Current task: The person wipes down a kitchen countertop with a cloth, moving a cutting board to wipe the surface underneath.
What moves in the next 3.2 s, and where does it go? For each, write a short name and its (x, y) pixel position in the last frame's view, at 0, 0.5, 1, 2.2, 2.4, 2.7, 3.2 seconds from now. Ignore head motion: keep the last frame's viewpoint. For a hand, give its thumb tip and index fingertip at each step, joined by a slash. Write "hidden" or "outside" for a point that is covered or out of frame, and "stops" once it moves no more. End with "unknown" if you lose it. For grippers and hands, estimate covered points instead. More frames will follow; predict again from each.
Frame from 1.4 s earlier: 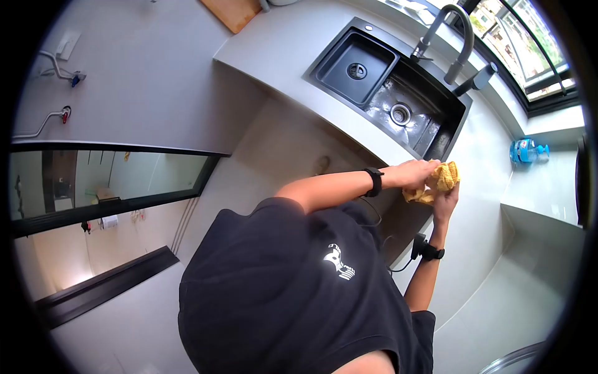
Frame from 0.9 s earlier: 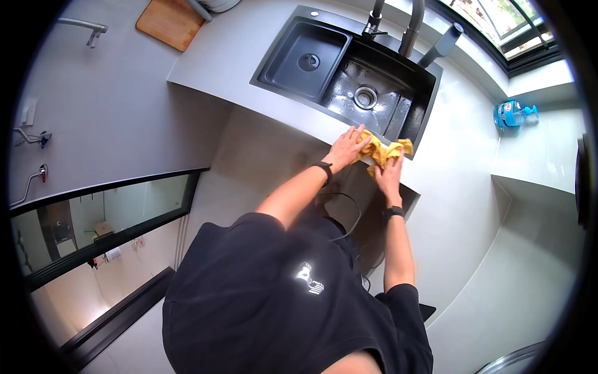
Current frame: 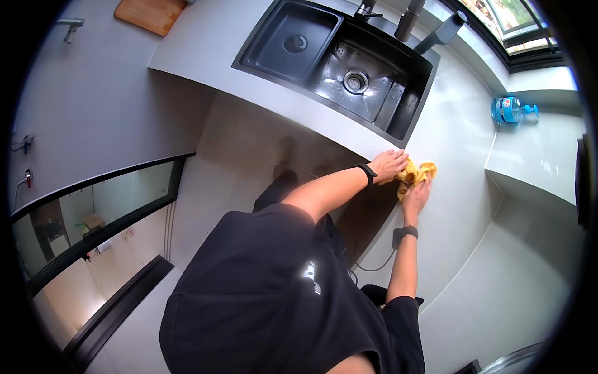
yellow cloth: (414, 175) (397, 154) (319, 116) (309, 111) (265, 92) (253, 82) (366, 141)
left hand: (396, 171)/(406, 160) (360, 170)/(376, 158) (303, 137)/(305, 116) (292, 124)/(295, 104) (251, 105)/(248, 84) (241, 97)/(236, 77) (345, 145)/(355, 127)
right hand: (412, 186)/(424, 177) (387, 160)/(402, 154) (322, 134)/(325, 120) (305, 134)/(309, 114) (265, 111)/(265, 94) (251, 99)/(250, 88) (358, 160)/(361, 149)

